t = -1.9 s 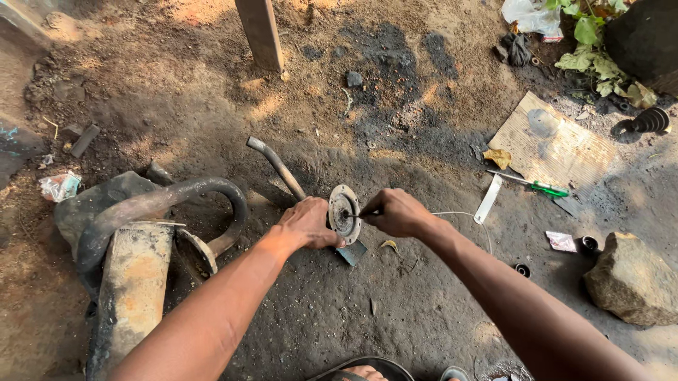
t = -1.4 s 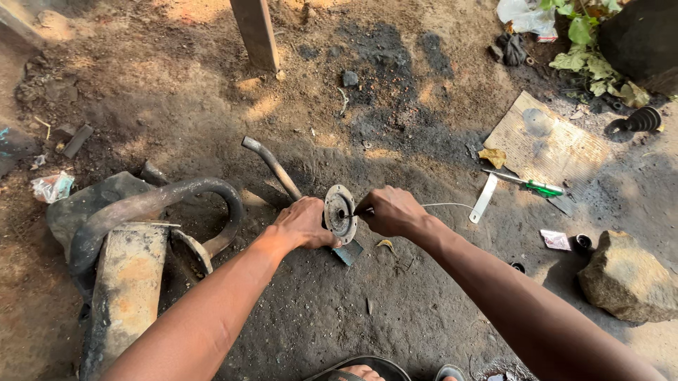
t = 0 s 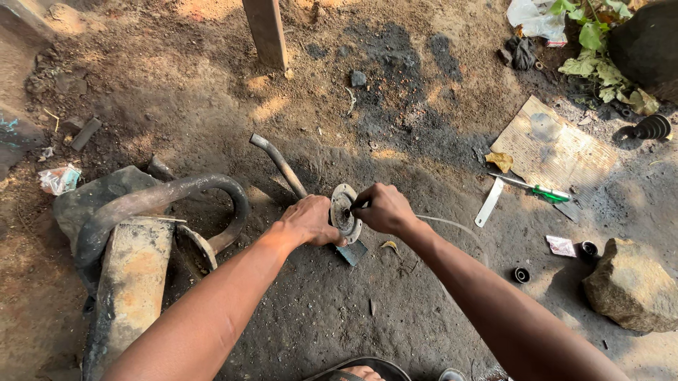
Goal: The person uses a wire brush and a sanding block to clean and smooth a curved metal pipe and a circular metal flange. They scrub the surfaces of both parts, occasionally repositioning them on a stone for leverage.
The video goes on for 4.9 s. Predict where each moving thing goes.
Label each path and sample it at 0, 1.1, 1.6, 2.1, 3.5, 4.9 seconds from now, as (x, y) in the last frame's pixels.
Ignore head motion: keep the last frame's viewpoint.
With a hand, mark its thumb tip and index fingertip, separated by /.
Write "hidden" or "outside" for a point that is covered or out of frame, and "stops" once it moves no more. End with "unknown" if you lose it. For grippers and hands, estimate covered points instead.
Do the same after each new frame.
long thin wire: (436, 219) (441, 222) (459, 230) (443, 224) (456, 222) (433, 218)
right hand: (356, 211)/(352, 209) (354, 210)/(351, 205) (366, 217)/(365, 212) (369, 213)/(366, 215) (371, 221)/(375, 220) (362, 220)/(353, 225)

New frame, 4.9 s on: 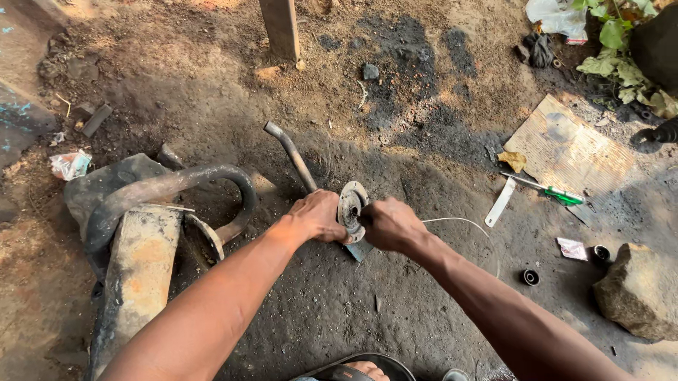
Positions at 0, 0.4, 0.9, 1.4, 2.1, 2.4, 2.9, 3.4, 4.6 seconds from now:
curved metal pipe with round flange: (346, 210) (350, 210) (350, 208) (349, 210) (348, 206) (350, 206) (354, 202) (387, 173) (373, 176)
long thin wire: (445, 219) (459, 216) (441, 232) (456, 213) (441, 221) (441, 225) (458, 207) (524, 212) (419, 183)
left hand: (335, 234)/(322, 229) (332, 235)/(324, 233) (331, 231)/(323, 230) (335, 235)/(321, 231) (336, 231)/(323, 229) (341, 232)/(324, 227) (348, 241)/(335, 210) (355, 160)/(359, 157) (356, 178)/(356, 179)
right hand: (372, 218)/(363, 222) (382, 223)/(372, 214) (383, 210)/(367, 210) (402, 210)/(382, 207) (382, 210)/(362, 206) (383, 209)/(370, 209) (387, 208)/(371, 208) (425, 187)/(404, 185) (429, 190)/(422, 185)

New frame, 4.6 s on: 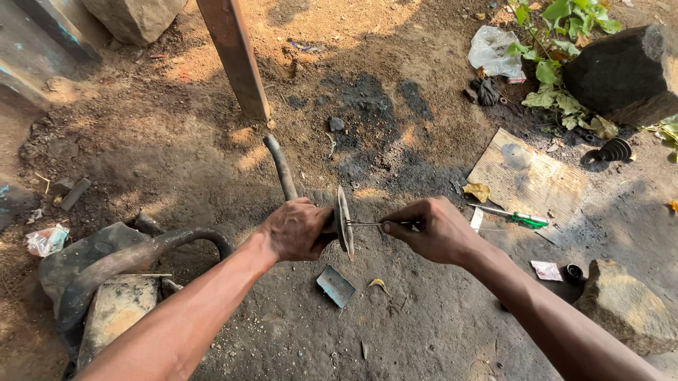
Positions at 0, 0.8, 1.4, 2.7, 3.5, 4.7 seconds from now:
curved metal pipe with round flange: (339, 221) (341, 221) (353, 231) (340, 210) (354, 205) (383, 211)
long thin wire: (379, 223) (377, 220) (377, 228) (417, 228) (434, 228) (405, 211)
left hand: (324, 225)/(324, 226) (328, 221)/(322, 224) (333, 233)/(331, 234) (336, 216)/(331, 212) (348, 215)/(343, 209) (360, 216)/(361, 214)
right hand: (389, 229)/(383, 225) (387, 224)/(384, 222) (389, 228)/(382, 228) (420, 248)/(409, 237) (442, 247)/(425, 230) (432, 214)/(414, 218)

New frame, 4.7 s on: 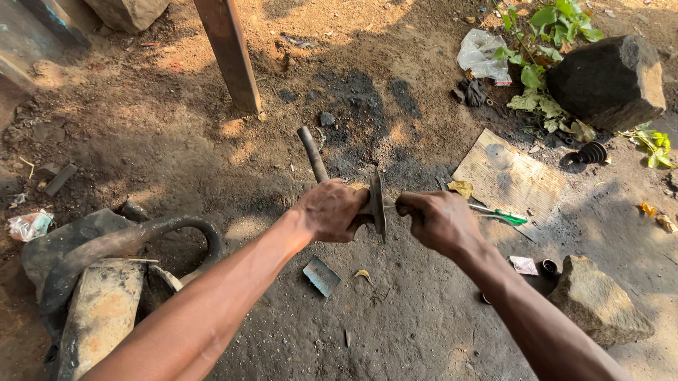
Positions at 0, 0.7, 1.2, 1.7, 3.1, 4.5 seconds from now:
curved metal pipe with round flange: (373, 204) (380, 210) (378, 213) (380, 220) (395, 192) (396, 198)
long thin wire: (394, 205) (402, 209) (404, 212) (491, 238) (426, 182) (431, 187)
left hand: (350, 209)/(351, 206) (349, 206)/(345, 207) (349, 210)/(344, 213) (346, 224)/(350, 224) (359, 202)/(369, 204) (364, 204)/(370, 205)
right hand: (420, 208)/(402, 212) (425, 209)/(403, 213) (426, 212)/(407, 218) (421, 226)/(398, 223) (458, 189)/(431, 183) (455, 191)/(433, 184)

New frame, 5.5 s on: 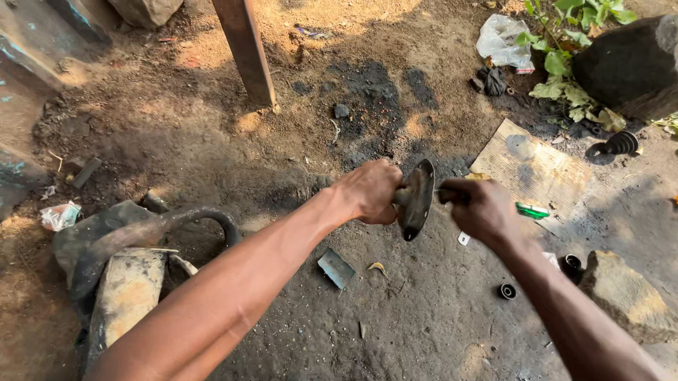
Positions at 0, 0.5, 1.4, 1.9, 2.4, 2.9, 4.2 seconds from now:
curved metal pipe with round flange: (411, 199) (407, 201) (400, 186) (392, 181) (400, 185) (405, 179) (393, 191)
long thin wire: (438, 190) (434, 200) (420, 190) (454, 169) (444, 171) (447, 172) (417, 186)
left hand: (390, 190)/(378, 202) (372, 191)/(370, 202) (370, 194)/(373, 201) (363, 198)/(377, 198) (376, 198)/(380, 201) (376, 190)/(384, 195) (364, 200)/(377, 203)
right hand: (456, 193)/(434, 189) (435, 203)/(424, 203) (429, 199)/(424, 198) (462, 176)/(465, 177) (453, 169)/(450, 168) (451, 174)/(446, 174) (423, 191)/(417, 184)

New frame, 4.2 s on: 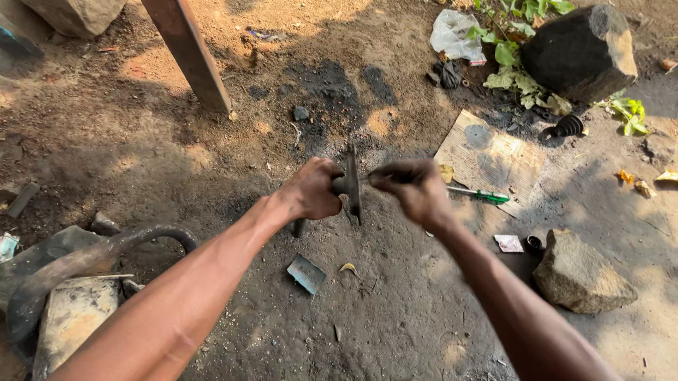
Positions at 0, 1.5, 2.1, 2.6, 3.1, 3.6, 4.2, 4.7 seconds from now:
curved metal pipe with round flange: (349, 185) (349, 184) (348, 184) (347, 189) (352, 191) (330, 181) (234, 141) (204, 179)
long thin wire: (371, 178) (374, 180) (407, 165) (398, 173) (395, 173) (415, 170) (488, 185) (492, 188)
left hand: (321, 197)/(334, 199) (322, 194)/(332, 199) (320, 200)/(326, 200) (314, 199)/(319, 203) (324, 202)/(329, 205) (309, 191)/(314, 199) (255, 155)/(250, 140) (226, 177)/(213, 183)
right hand: (377, 181)/(370, 176) (385, 185)/(379, 182) (409, 165)/(409, 163) (404, 171)/(402, 169) (400, 176)/(399, 174) (432, 175)/(432, 172) (500, 196)/(498, 199) (503, 199)/(502, 200)

